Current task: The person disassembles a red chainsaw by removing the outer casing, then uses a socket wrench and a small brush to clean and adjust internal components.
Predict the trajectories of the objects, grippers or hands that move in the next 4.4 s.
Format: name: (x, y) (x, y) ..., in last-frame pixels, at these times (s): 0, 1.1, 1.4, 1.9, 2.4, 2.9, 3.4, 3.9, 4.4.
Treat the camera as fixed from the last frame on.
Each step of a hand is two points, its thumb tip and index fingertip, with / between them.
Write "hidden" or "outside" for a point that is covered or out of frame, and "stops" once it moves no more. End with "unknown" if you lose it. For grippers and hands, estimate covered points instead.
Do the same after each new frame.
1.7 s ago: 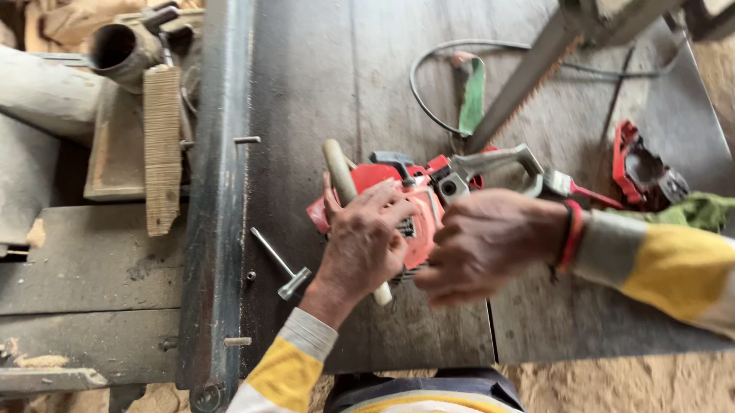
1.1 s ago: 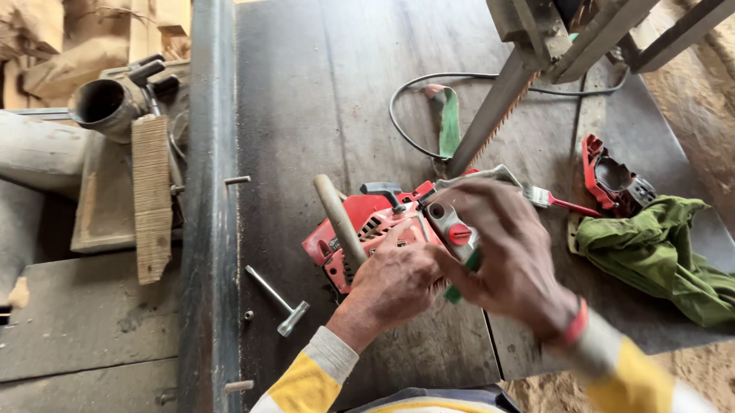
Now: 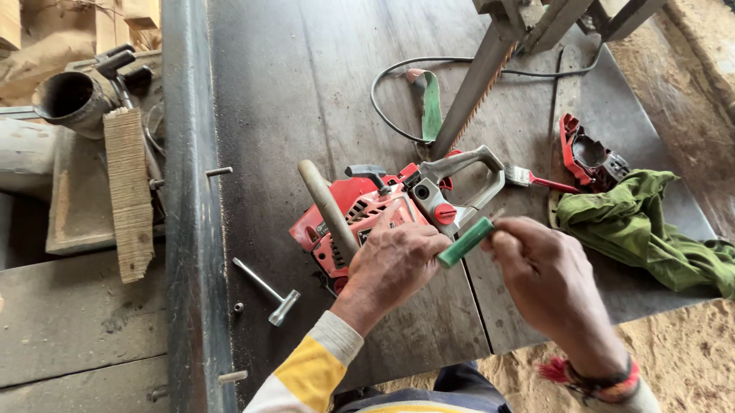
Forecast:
green T-handle wrench: (464, 243) (472, 251) (470, 246) (472, 246) (471, 248) (467, 252) (468, 255) (469, 258) (473, 264)
right hand: (497, 233)/(487, 231) (505, 239)/(487, 215) (455, 322)/(463, 287) (472, 312)/(476, 281) (482, 302)/(486, 285) (491, 282)/(490, 288) (497, 293)/(496, 288) (475, 343)/(477, 303) (464, 345)/(450, 301)

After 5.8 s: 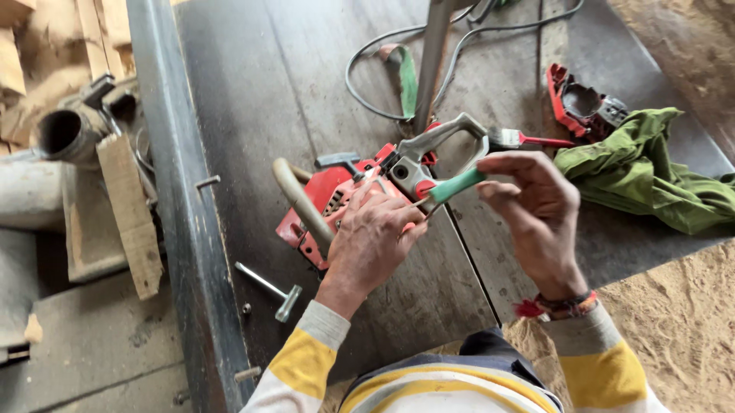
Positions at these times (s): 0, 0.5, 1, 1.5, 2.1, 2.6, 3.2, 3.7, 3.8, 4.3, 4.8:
red starter cover with black label: (354, 209) (351, 210) (354, 213) (361, 216) (359, 220) (385, 227) stops
green T-handle wrench: (454, 187) (453, 227) (501, 174) (493, 146) (472, 134) (408, 140) (385, 148) (391, 139) stops
left hand: (425, 229)/(419, 221) (415, 230)/(441, 209) (413, 234)/(414, 230) (419, 233)/(416, 227) (416, 243)/(410, 239) (380, 178)/(374, 170) (385, 177)/(380, 171) (386, 172)/(382, 168) stops
right hand: (486, 192)/(490, 163) (430, 246)/(428, 210) (464, 197)/(466, 177) (448, 169)/(454, 142) (430, 155)/(437, 133) (384, 154)/(380, 134) (380, 162)/(379, 150) (381, 160)/(382, 149) (381, 162)/(382, 151) (378, 167)/(383, 145) (383, 167)/(374, 147)

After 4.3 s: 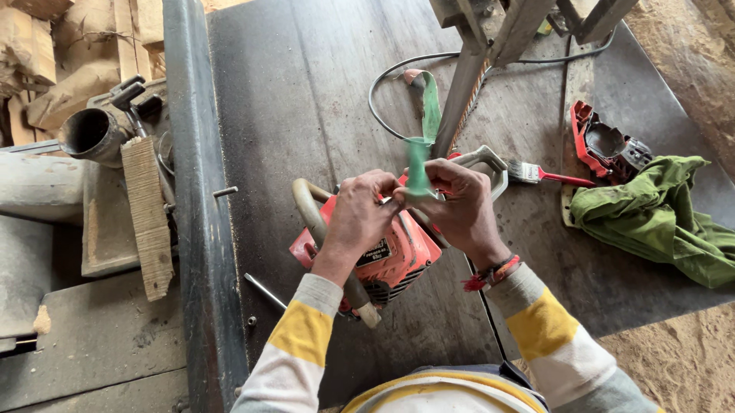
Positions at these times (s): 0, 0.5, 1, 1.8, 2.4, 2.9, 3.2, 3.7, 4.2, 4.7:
green T-handle wrench: (417, 169) (418, 166) (418, 153) (416, 153) (412, 148) (401, 141) (369, 134) (359, 135) (360, 133) (353, 130)
left hand: (406, 195)/(399, 194) (406, 198)/(404, 191) (408, 192)/(402, 186) (410, 191)/(402, 186) (410, 191)/(403, 185) (407, 185)/(398, 182) (393, 173)/(391, 171) (385, 171)/(380, 169) stops
right hand: (400, 194)/(406, 171) (404, 193)/(396, 173) (436, 258)/(437, 243) (424, 265)/(426, 253) (428, 256)/(424, 262) (440, 247)/(438, 250) (416, 194)/(405, 193) (392, 202)/(398, 207) (392, 212)/(394, 214) (496, 216)/(497, 211)

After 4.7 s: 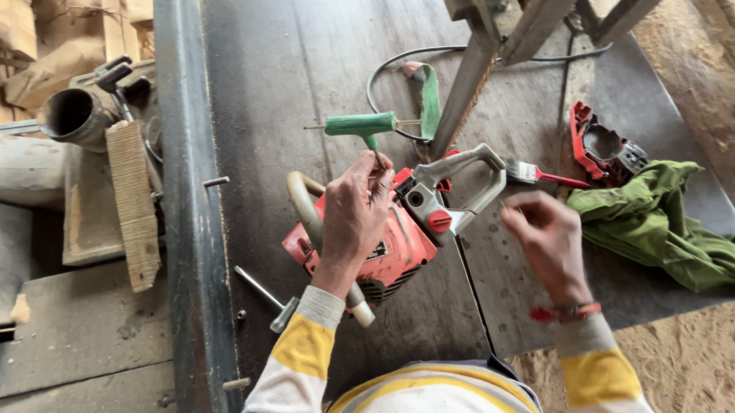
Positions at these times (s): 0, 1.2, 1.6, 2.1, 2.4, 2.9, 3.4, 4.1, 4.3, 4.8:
red chainsaw body: (367, 220) (372, 225) (360, 231) (370, 232) (370, 232) (370, 232) (374, 236) (365, 214) (363, 207) (374, 218)
red starter cover with black label: (393, 247) (383, 252) (373, 258) (393, 244) stops
green T-handle wrench: (361, 125) (278, 195) (266, 307) (335, 263) (415, 278) (360, 278) (351, 288) (364, 276) (373, 276) (376, 301)
left hand: (390, 170)/(385, 169) (333, 262)/(336, 244) (319, 320)/(321, 311) (354, 307)/(353, 292) (387, 321)/(395, 302) (340, 289)/(341, 260) (339, 294)/(339, 260) (373, 310)/(382, 274) (380, 305)/(387, 283) (391, 311)/(390, 305)
right hand: (505, 215)/(505, 210) (402, 301)/(383, 235) (407, 261)/(400, 242) (367, 278)/(352, 242) (391, 323)/(364, 256) (365, 303)/(348, 258) (365, 326)/(344, 279) (371, 311)/(388, 287) (383, 329)/(396, 291) (384, 322)/(373, 281)

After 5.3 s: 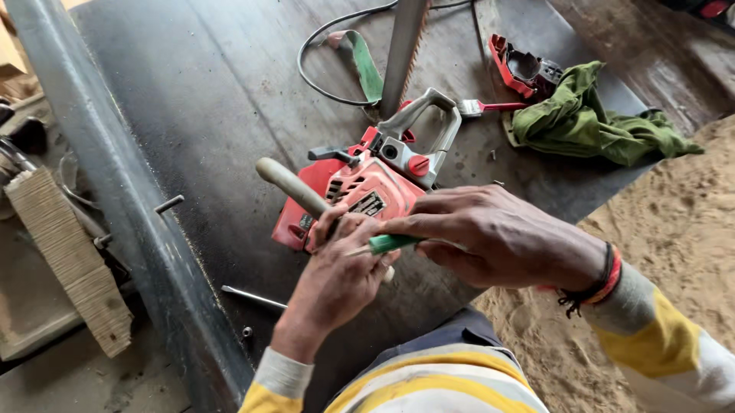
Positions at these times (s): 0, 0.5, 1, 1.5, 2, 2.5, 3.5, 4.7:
red chainsaw body: (350, 184) (393, 190) (369, 192) (356, 198) (359, 199) (363, 199) (367, 200) (368, 203)
green T-handle wrench: (393, 242) (583, 238) (580, 253) (576, 275) (511, 373) (490, 365) outside (485, 334)
left hand: (395, 261)/(389, 252) (401, 276)/(416, 259) (376, 274)/(371, 249) (382, 278)/(384, 270) (396, 280)/(397, 272) (400, 284)/(399, 279) (406, 285)/(401, 277) (407, 280)/(397, 273)
right hand: (427, 256)/(383, 227) (434, 263)/(414, 269) (407, 278)/(384, 280) (469, 344)/(447, 316) (414, 393)/(416, 333) (430, 398)/(431, 319) (447, 341)/(440, 284) (414, 298)/(405, 272)

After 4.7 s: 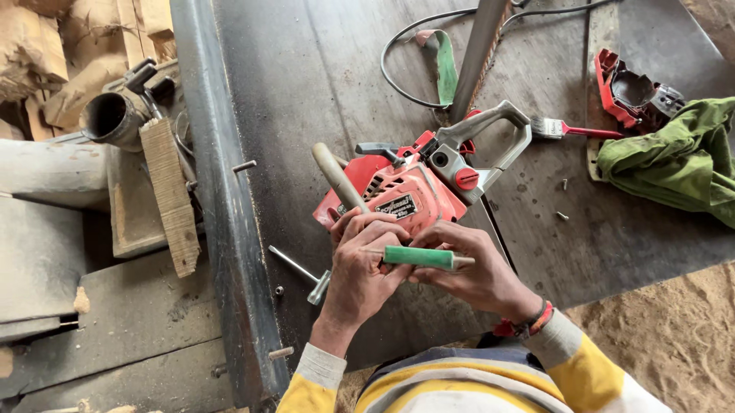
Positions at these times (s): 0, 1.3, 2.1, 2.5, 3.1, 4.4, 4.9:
red starter cover with black label: (411, 201) (416, 200) (421, 195) (421, 194) (452, 181) (523, 202) (526, 208)
green T-handle wrench: (418, 258) (528, 188) (533, 201) (535, 232) stops
left hand: (414, 260)/(404, 251) (429, 251)/(410, 143) (430, 243)/(404, 146) (440, 244)/(403, 142) (492, 223)/(475, 118) (391, 293)/(387, 280) (386, 292)/(386, 282)
right hand: (417, 278)/(414, 253) (496, 254)/(489, 259) (448, 238)/(454, 252) (470, 194)/(452, 208) (521, 184)/(511, 199) (562, 231)/(549, 237) (429, 280)/(420, 263)

